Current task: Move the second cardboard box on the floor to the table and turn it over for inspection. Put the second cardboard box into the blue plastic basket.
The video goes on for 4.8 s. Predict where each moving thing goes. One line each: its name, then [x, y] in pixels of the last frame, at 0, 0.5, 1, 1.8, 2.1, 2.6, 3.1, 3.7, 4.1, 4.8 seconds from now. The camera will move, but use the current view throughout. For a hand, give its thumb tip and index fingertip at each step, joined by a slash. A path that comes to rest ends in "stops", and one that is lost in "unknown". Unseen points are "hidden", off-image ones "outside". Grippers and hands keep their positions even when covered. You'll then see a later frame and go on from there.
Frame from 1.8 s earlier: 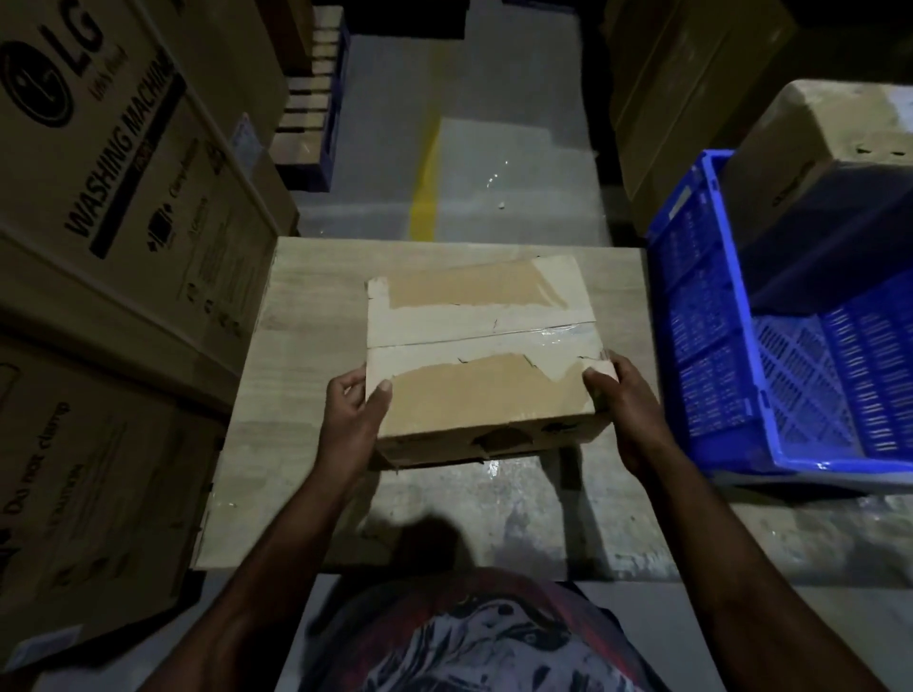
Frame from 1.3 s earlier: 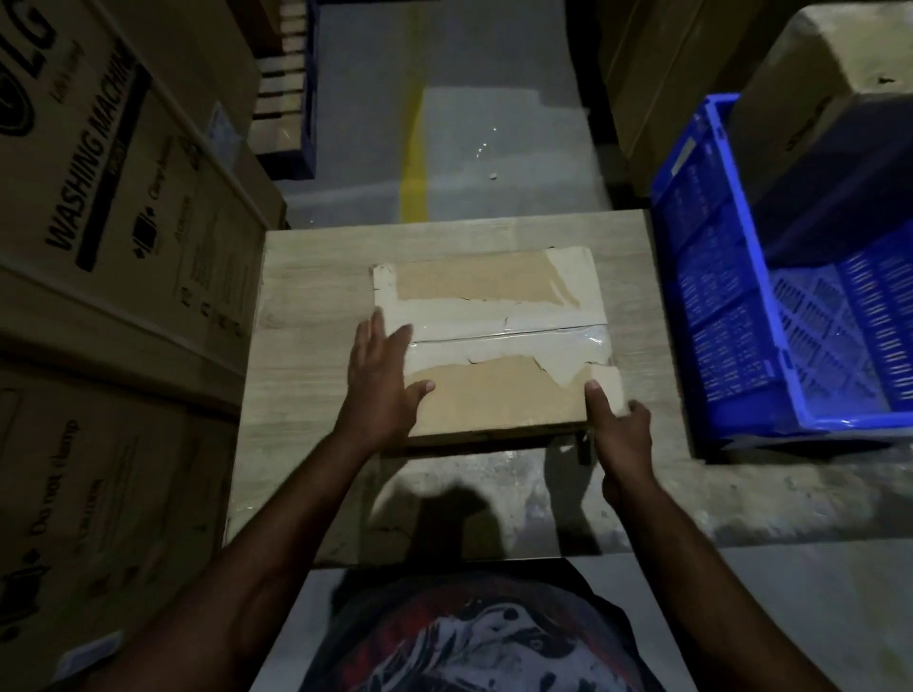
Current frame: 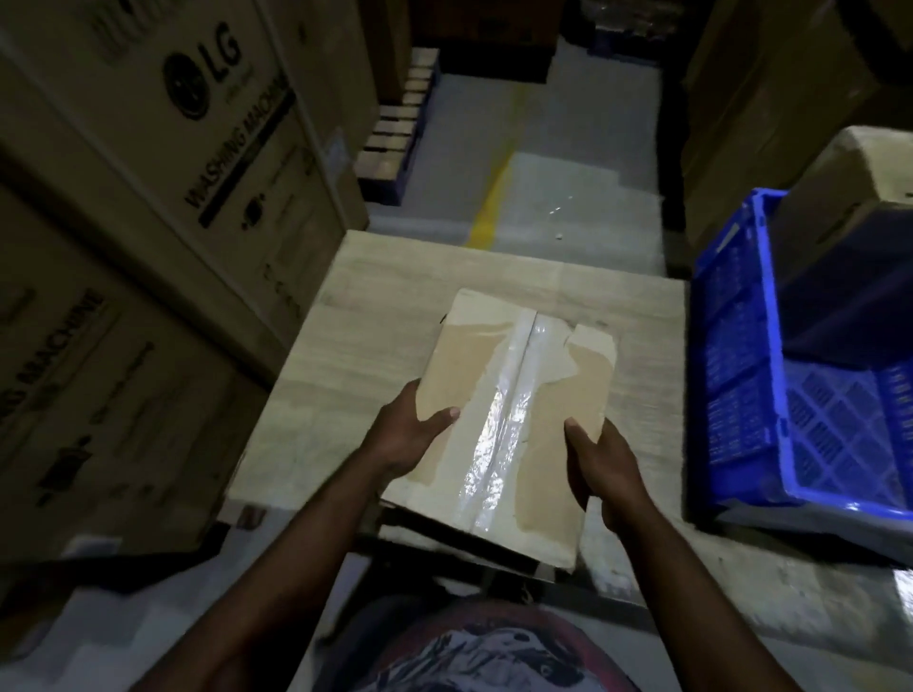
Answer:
cardboard box with torn, peeled top: [506, 425] [550, 480] [767, 661] outside outside outside outside outside outside outside
left hand: [456, 407]/[434, 383] [467, 483]/[416, 435] [613, 652]/[524, 556] outside outside [879, 409]/[871, 379] [831, 393]/[802, 376] [799, 394]/[777, 381] [827, 409]/[791, 393] outside/[901, 603]
right hand: [572, 417]/[574, 415] [629, 460]/[628, 420] [895, 664]/[895, 615] outside outside outside outside outside outside outside

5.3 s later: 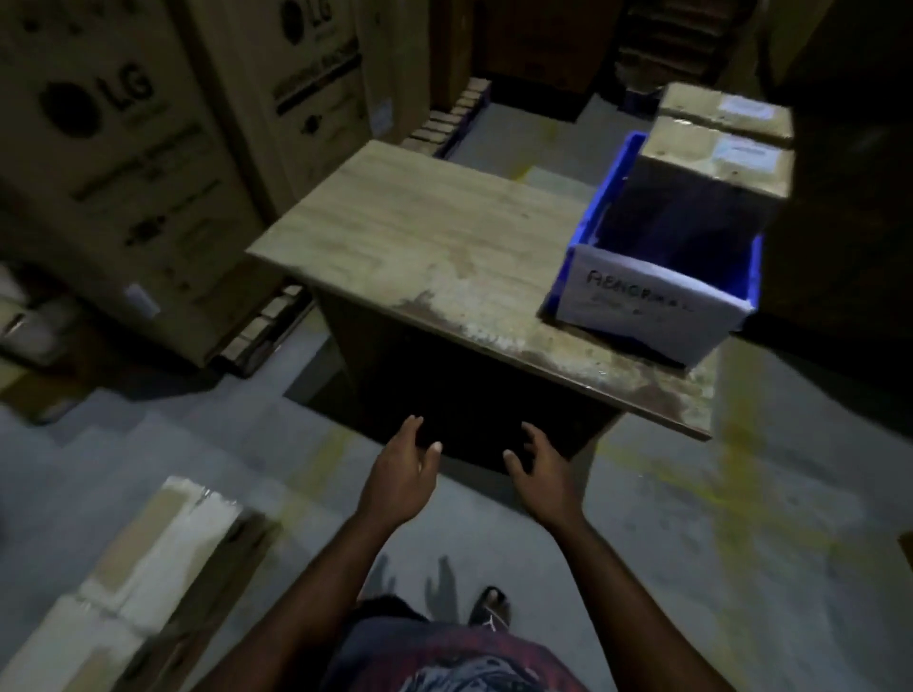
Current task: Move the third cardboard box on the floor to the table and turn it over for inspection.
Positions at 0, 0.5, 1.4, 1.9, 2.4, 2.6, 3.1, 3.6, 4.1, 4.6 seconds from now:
taped PICO cardboard box: [168, 559] [168, 559] [168, 559] [169, 540] [175, 539] [172, 536] [130, 489] [96, 395] [249, 290] [366, 242]
left hand: [436, 442]/[418, 415] [80, 646]/[102, 619] [18, 621]/[25, 631] [135, 617]/[143, 641] [161, 613]/[151, 613] [145, 617]/[148, 630] [28, 574]/[17, 593] outside [121, 303]/[134, 307] [260, 227]/[265, 231]
right hand: [505, 449]/[524, 421] [171, 612]/[199, 563] [96, 520]/[122, 502] [190, 512]/[213, 502] [205, 507]/[222, 492] [202, 504]/[219, 486] [165, 473]/[204, 458] [144, 393]/[185, 381] [291, 321]/[328, 317] [406, 272]/[443, 274]

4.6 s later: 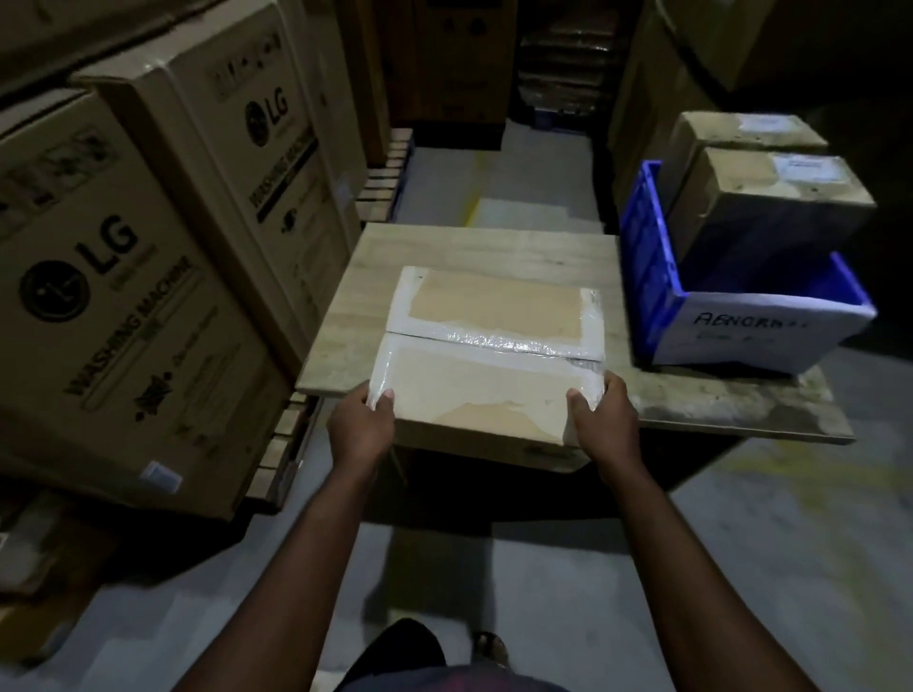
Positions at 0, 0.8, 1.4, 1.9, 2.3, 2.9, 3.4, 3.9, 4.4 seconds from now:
taped PICO cardboard box: [492, 364] [474, 268] [485, 261] [482, 262] [480, 250] [477, 245] [478, 240] [481, 256] [477, 251]
left hand: [387, 390]/[382, 389] [397, 284]/[396, 290] [417, 277]/[415, 280] [416, 278]/[412, 278] [401, 256]/[408, 275] [409, 225]/[410, 231] [414, 210]/[414, 224] [399, 279]/[408, 290] [408, 248]/[415, 259]
right hand: [570, 390]/[600, 376] [540, 291]/[563, 283] [541, 281]/[556, 274] [537, 278]/[550, 288] [535, 267]/[543, 278] [543, 243]/[544, 236] [543, 227]/[542, 235] [551, 280]/[540, 279] [541, 253]/[545, 252]

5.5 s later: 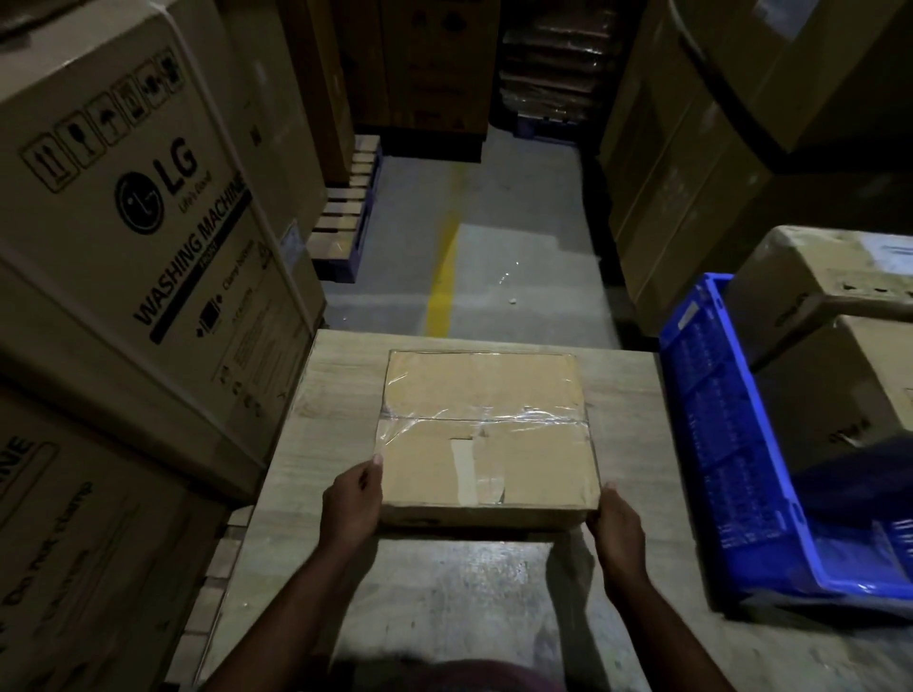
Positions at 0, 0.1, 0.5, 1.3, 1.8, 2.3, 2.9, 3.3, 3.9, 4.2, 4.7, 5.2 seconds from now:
taped PICO cardboard box: [486, 439] [487, 441] [487, 460] [493, 474] [492, 474] [493, 474] [489, 459] [470, 451] [493, 448] [498, 448] [505, 450] [460, 448]
left hand: [377, 457]/[384, 490] [377, 467]/[387, 506] [364, 454]/[379, 483] [378, 430]/[377, 402] [378, 431]/[381, 427] [383, 434]/[386, 433] [448, 401]/[440, 389] [484, 426]/[425, 362] [396, 418]/[397, 382] [401, 416]/[409, 373] [402, 439]/[414, 396] [450, 436]/[439, 362]
right hand: [605, 484]/[580, 492] [610, 494]/[581, 504] [624, 483]/[597, 499] [616, 444]/[603, 442] [617, 460]/[608, 437] [622, 460]/[616, 422] [557, 421]/[544, 384] [582, 432]/[594, 433] [573, 436]/[605, 397] [577, 431]/[608, 392] [582, 425]/[608, 365] [525, 462]/[531, 413]

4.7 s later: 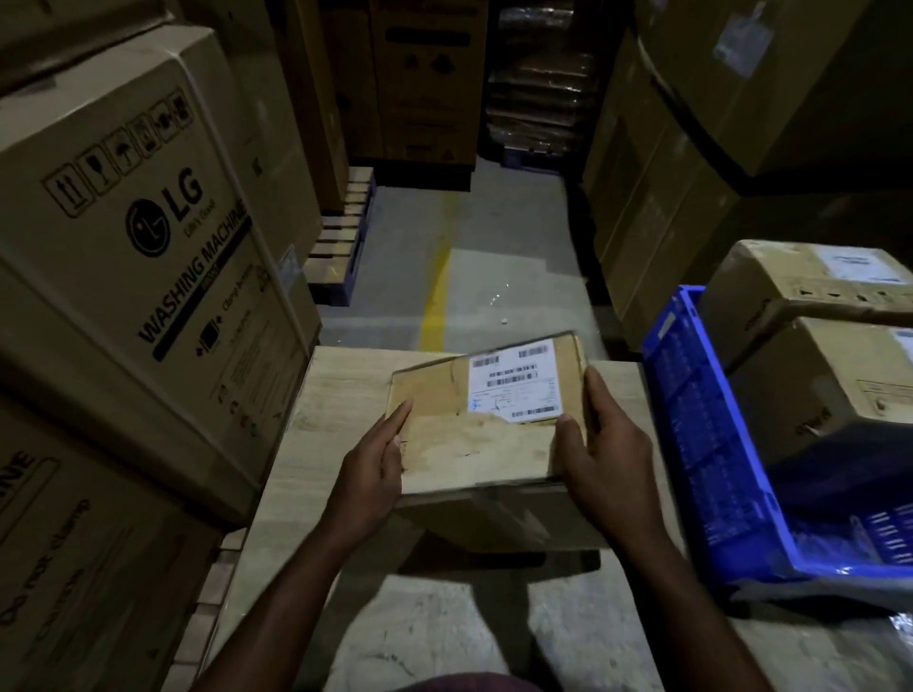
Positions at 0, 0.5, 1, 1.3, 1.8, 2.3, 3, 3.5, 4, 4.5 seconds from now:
taped PICO cardboard box: [495, 442] [452, 440] [463, 458] [466, 477] [473, 476] [478, 445] [435, 441] [455, 452] [458, 459] [470, 456]
left hand: [399, 436]/[409, 397] [444, 425]/[432, 360] [386, 461]/[380, 413] [382, 485]/[384, 441] [384, 486]/[386, 438] [404, 455]/[386, 428] [416, 456]/[413, 398] [384, 459]/[383, 410] [385, 476]/[382, 430] [380, 481]/[372, 432]
right hand: [564, 413]/[585, 360] [514, 452]/[518, 410] [544, 466]/[564, 439] [544, 477]/[565, 446] [573, 478]/[571, 455] [563, 415]/[573, 371] [518, 436]/[548, 402] [538, 432]/[537, 421] [547, 448]/[551, 424] [540, 440]/[563, 393]

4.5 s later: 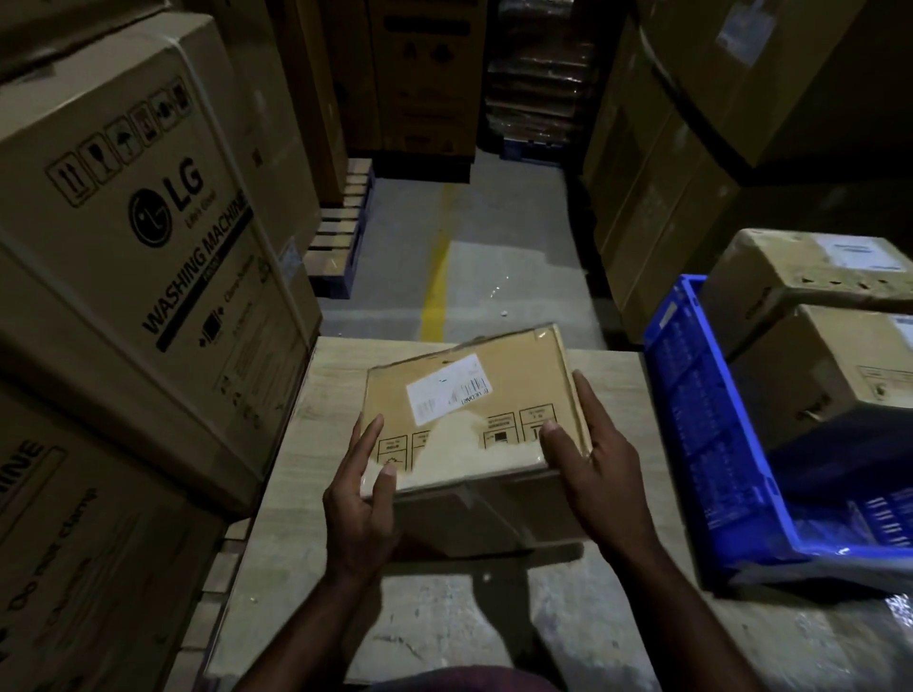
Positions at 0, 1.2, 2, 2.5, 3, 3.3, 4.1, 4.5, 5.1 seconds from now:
taped PICO cardboard box: [478, 439] [420, 457] [450, 472] [467, 488] [465, 456] [466, 454] [470, 486] stops
left hand: [389, 464]/[380, 417] [340, 511]/[311, 478] [373, 494]/[342, 474] [391, 478]/[355, 445] [398, 432]/[369, 424] [399, 432]/[370, 427] [427, 487]/[402, 435] [439, 508]/[424, 454] [436, 460]/[419, 411]
right hand: [547, 423]/[570, 377] [498, 494]/[513, 458] [545, 473]/[544, 454] [558, 473]/[568, 453] [556, 434]/[553, 431] [556, 431]/[553, 431] [519, 487]/[546, 442] [477, 514]/[497, 466] [508, 460]/[524, 421]

